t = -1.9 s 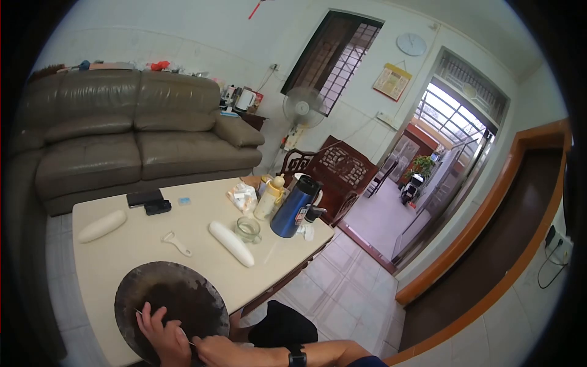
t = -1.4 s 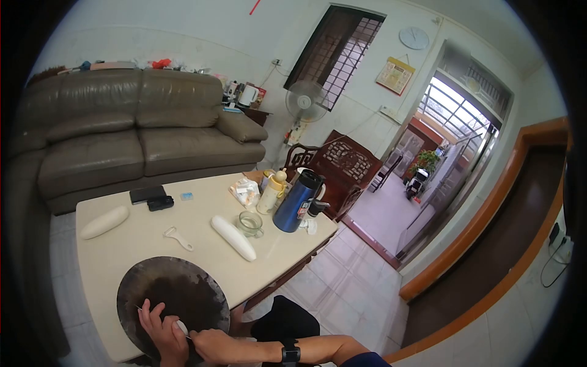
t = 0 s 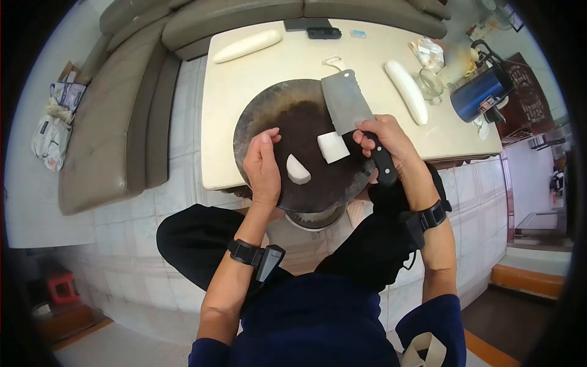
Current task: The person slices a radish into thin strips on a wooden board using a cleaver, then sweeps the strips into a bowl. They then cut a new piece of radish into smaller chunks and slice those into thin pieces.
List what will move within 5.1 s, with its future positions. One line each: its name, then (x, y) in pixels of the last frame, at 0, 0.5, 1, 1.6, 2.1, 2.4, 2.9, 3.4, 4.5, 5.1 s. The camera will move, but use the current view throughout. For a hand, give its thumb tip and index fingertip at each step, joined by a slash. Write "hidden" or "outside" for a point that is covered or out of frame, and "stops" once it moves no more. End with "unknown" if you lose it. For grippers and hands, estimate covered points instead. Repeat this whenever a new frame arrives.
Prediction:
steel cleaver with black handle: (350, 110) (349, 117) (391, 129) (407, 131) (410, 123) (401, 127) (381, 120) (336, 176) (317, 192) (307, 182)
half-round white radish piece: (297, 170) (297, 170) (297, 170) (297, 170) (297, 170) (297, 170) (306, 183) (301, 179) (305, 174) (305, 175)
left hand: (264, 135)/(276, 130) (268, 134)/(277, 133) (268, 135)/(275, 134) (265, 136)/(272, 134) (271, 138)/(276, 134) (299, 192)/(299, 149) (313, 189)/(304, 167) (304, 193)/(307, 178) (302, 194)/(300, 184) (303, 195)/(301, 186)
right hand: (358, 124)/(358, 131) (354, 129)/(354, 138) (395, 143)/(391, 155) (413, 149)/(409, 164) (413, 148)/(410, 162) (405, 154)/(404, 165) (390, 160)/(386, 168) (362, 217)/(357, 198) (361, 235)/(355, 213) (351, 227)/(345, 208)

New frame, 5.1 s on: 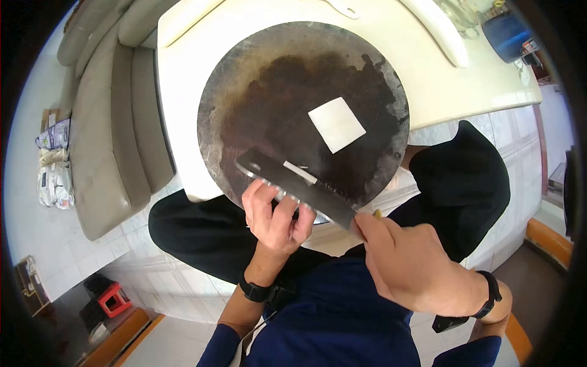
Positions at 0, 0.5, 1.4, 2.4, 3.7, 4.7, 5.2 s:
steel cleaver with black handle: (301, 191) (304, 200) (273, 171) (429, 89) (303, 205) (270, 169) (305, 165)
half-round white radish piece: (299, 174) (299, 174) (297, 201) (323, 198) (299, 176) (303, 177) (305, 178)
squarish white radish chunk: (337, 125) (337, 125) (337, 125) (298, 92) (241, 80) stops
left hand: (304, 199)/(296, 192) (302, 202)/(294, 192) (302, 196)/(299, 190) (306, 107)/(293, 57) (296, 210)/(289, 203) (302, 209)/(298, 203) (317, 196)/(314, 192)
right hand: (372, 252)/(362, 225) (373, 261)/(363, 237) (332, 228)/(332, 215) (431, 138)/(421, 152) (369, 271)/(370, 237) (333, 227)/(328, 210) (375, 227)/(367, 208)

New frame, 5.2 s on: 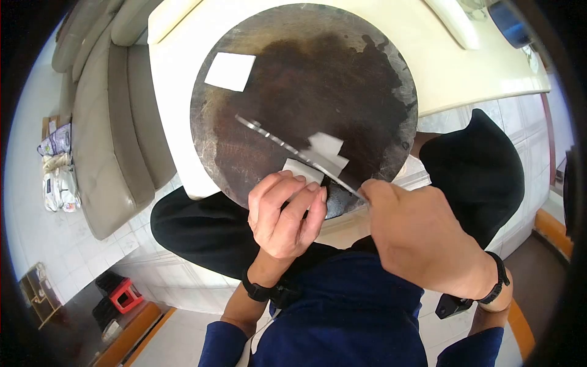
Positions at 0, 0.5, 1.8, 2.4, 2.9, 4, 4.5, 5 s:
steel cleaver with black handle: (303, 158) (297, 198) (255, 149) (281, 190) (282, 190) (279, 171) (285, 199) (269, 182)
left hand: (318, 190)/(314, 188) (311, 208)/(301, 200) (314, 195)/(308, 191) (307, 202)/(305, 194) (308, 209)/(303, 201) (313, 200)/(309, 193) (306, 213)/(302, 201) (313, 212)/(307, 206)
right hand: (380, 224)/(372, 204) (389, 255)/(373, 228) (326, 208)/(329, 196) (372, 253)/(374, 238) (368, 254)/(370, 231) (365, 225)/(357, 208) (374, 256)/(362, 232) (352, 244)/(343, 222)

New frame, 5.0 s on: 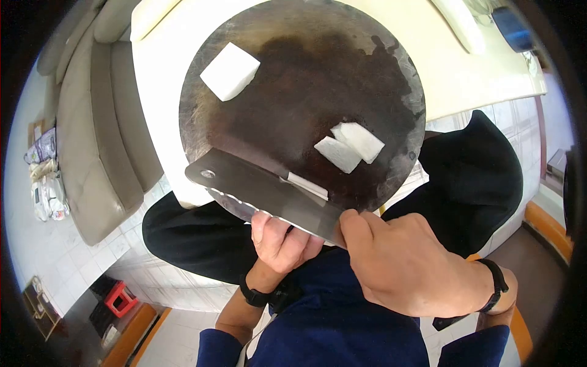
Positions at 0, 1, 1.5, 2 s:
steel cleaver with black handle: (271, 195) (289, 211) (282, 207) (260, 183)
left hand: (316, 221)/(311, 216) (308, 212)/(305, 211) (307, 222)/(306, 215) (315, 216)/(311, 213)
right hand: (360, 257)/(352, 237) (379, 263)/(368, 250) (373, 266)/(368, 248) (346, 240)/(345, 229)

